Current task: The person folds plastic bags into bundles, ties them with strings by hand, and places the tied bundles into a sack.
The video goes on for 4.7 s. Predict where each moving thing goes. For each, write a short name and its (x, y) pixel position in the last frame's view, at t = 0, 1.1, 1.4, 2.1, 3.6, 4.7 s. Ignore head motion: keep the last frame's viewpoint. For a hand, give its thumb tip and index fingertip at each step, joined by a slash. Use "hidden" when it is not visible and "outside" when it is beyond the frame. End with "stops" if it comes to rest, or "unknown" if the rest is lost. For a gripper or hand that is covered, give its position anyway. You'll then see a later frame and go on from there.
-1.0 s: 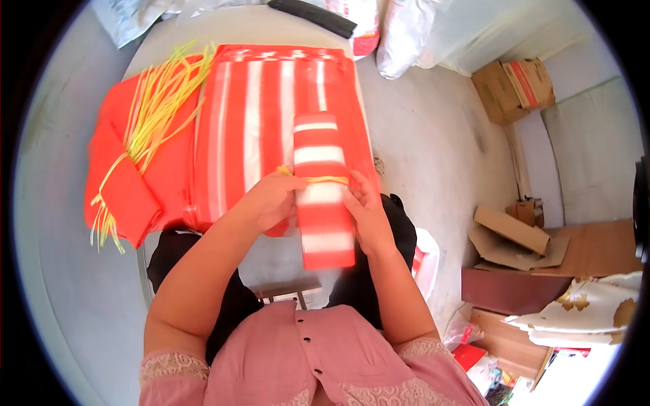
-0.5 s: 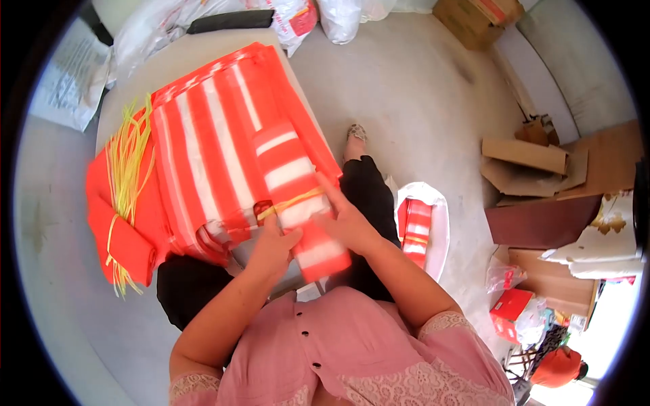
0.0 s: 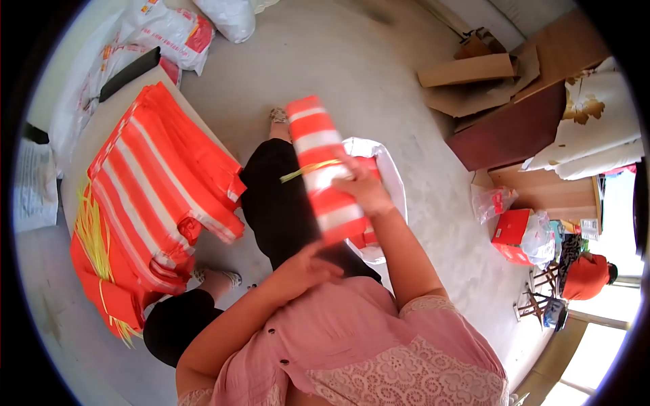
red and white striped bag bundle tied with yellow string: (325, 171) (347, 199) stops
left hand: (327, 274)/(327, 241) (326, 254)/(337, 242) (325, 255)/(337, 243) (321, 259)/(335, 243) (152, 329)/(150, 330) (153, 330)/(150, 332)
right hand: (334, 184)/(333, 151) (350, 215)/(348, 198) (351, 213)/(346, 199) (352, 234)/(347, 219) unknown

